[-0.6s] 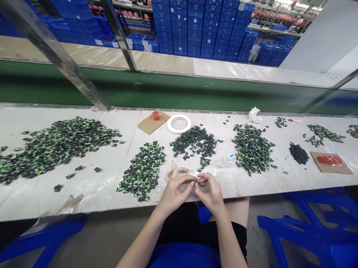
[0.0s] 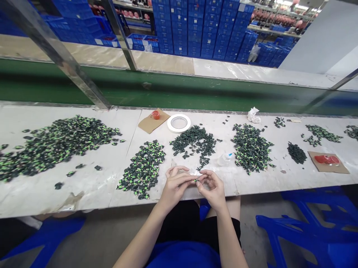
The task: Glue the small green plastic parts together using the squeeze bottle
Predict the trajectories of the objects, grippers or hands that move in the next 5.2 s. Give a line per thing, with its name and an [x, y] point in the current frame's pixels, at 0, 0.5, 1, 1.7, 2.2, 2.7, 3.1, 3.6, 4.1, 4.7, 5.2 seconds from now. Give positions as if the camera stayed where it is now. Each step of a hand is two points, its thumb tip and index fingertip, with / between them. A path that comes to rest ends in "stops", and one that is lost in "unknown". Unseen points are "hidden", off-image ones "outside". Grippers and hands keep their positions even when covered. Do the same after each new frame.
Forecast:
translucent squeeze glue bottle with blue tip: [227, 159] [227, 159] [225, 161] [219, 176] [212, 173] [212, 173] [213, 174] [225, 161] [223, 157] stops
left hand: [190, 178]/[198, 178] [168, 163]/[170, 161] [171, 163]/[174, 164] [189, 175]/[191, 169] [189, 174]/[190, 171] [189, 174]/[191, 172] [189, 174]/[191, 174] [189, 175]/[192, 173] [191, 176]/[193, 174] [187, 173]/[190, 171] [188, 175]/[191, 172]
right hand: [196, 182]/[199, 174] [247, 167]/[249, 166] [218, 162]/[225, 158] [222, 170]/[219, 177] [212, 168]/[212, 177] [212, 168]/[211, 176] [212, 167]/[212, 177] [222, 164]/[231, 162] [213, 163]/[216, 158] [197, 170]/[194, 171] [194, 175]/[191, 176]

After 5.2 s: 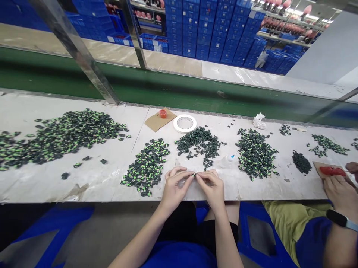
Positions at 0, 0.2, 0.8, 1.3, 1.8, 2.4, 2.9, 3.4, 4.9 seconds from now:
translucent squeeze glue bottle with blue tip: [229, 161] [229, 161] [229, 161] [229, 161] [227, 162] [229, 176] [227, 177] [216, 182] [214, 180]
small green and black plastic part: [195, 175] [195, 177] [196, 181] [224, 173] hidden hidden hidden hidden hidden
left hand: [191, 176]/[194, 174] [192, 178]/[195, 177] [193, 183]/[196, 180] [179, 170]/[181, 165] [165, 164]/[171, 164] [191, 172]/[190, 172] [187, 178]/[196, 174] [190, 181]/[192, 177] [191, 179]/[192, 178]
right hand: [197, 176]/[194, 177] [198, 178]/[197, 171] [198, 182]/[201, 176] [226, 176]/[225, 175] [219, 163]/[226, 158] [222, 177]/[225, 177] [223, 173]/[221, 175] [213, 176]/[211, 180] [212, 175]/[211, 178]

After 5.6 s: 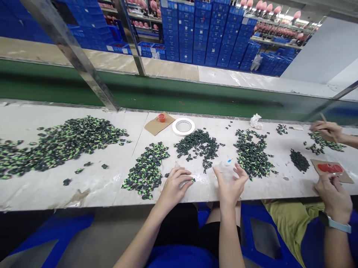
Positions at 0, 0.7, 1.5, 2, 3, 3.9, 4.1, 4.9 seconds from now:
translucent squeeze glue bottle with blue tip: [226, 167] [226, 165] [226, 165] [226, 165] [226, 165] [224, 177] [216, 177] [214, 177]
tiny dark green plastic piece: hidden [204, 173] [195, 180] hidden hidden hidden hidden hidden
left hand: [192, 181]/[194, 181] [190, 180]/[193, 179] [190, 180]/[193, 180] [191, 183]/[195, 181] [165, 175]/[173, 176] [191, 180]/[193, 178] stops
right hand: [216, 168]/[234, 168] [206, 175]/[203, 177] [196, 182]/[193, 182] [196, 184]/[194, 188] [239, 170]/[240, 168] [224, 173]/[222, 176] [218, 171]/[217, 180] [215, 171]/[215, 182]

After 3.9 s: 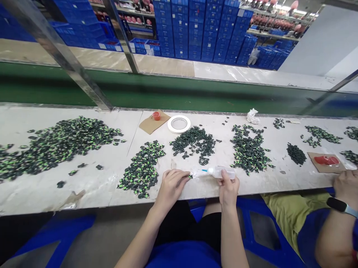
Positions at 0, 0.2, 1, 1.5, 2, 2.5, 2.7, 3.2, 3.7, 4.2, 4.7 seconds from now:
translucent squeeze glue bottle with blue tip: [220, 173] [212, 173] [210, 173] [210, 174] [224, 169] [225, 163] stops
tiny dark green plastic piece: hidden hidden hidden hidden hidden hidden hidden [200, 163] [201, 166] [193, 174] hidden
right hand: [221, 169]/[219, 172] [214, 168]/[214, 176] [211, 167]/[212, 178] [210, 167]/[213, 179] [223, 166]/[226, 169] [215, 164]/[232, 163] [217, 168]/[230, 166] [202, 161]/[198, 163] [201, 168]/[200, 168] [195, 175]/[194, 174] [197, 179]/[195, 178]

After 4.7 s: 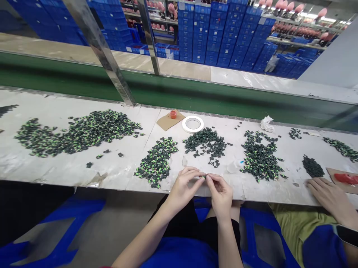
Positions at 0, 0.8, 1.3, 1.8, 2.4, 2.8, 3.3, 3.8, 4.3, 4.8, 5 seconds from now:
translucent squeeze glue bottle with blue tip: [235, 166] [235, 166] [235, 166] [235, 166] [244, 170] [237, 180] [236, 180] [220, 177] stops
small green and black plastic part: [205, 176] [207, 183] [212, 187] hidden hidden hidden hidden hidden hidden hidden hidden
small green and black plastic part: hidden hidden hidden hidden [194, 162] [198, 174] [202, 177] [199, 176] stops
left hand: [203, 179]/[206, 176] [203, 184]/[206, 183] [204, 186]/[205, 175] [174, 152]/[176, 149] [192, 166]/[197, 160] [198, 177]/[202, 172] [201, 177]/[203, 177] [196, 177]/[198, 173] stops
right hand: [207, 178]/[205, 177] [207, 185]/[211, 181] [217, 187]/[217, 187] [253, 168]/[251, 165] [232, 171]/[242, 168] [236, 181]/[236, 178] [237, 178]/[235, 178] [220, 172]/[218, 178] stops

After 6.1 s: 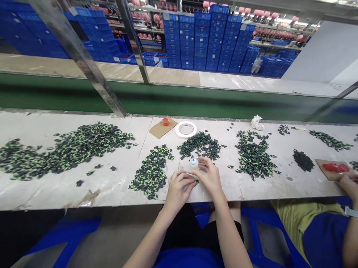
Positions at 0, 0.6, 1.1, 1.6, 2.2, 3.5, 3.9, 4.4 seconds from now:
small green and black plastic part: [197, 181] [197, 181] [197, 182] [196, 181] [201, 181] [208, 187] [209, 190] [211, 190]
bunch of tiny dark green plastic pieces: [211, 150] [211, 155] [208, 166] stops
left hand: [194, 182]/[196, 182] [194, 182]/[196, 182] [194, 183]/[196, 184] [193, 182]/[195, 182] [198, 184]/[201, 180] [206, 190]/[208, 186] [208, 192]/[210, 190] [207, 194]/[207, 181]
right hand: [192, 168]/[198, 159] [207, 154]/[209, 145] [213, 165]/[207, 156] [223, 152]/[222, 154] [208, 183]/[209, 180] [209, 192]/[210, 184] [209, 194]/[215, 190] [214, 191]/[216, 187]

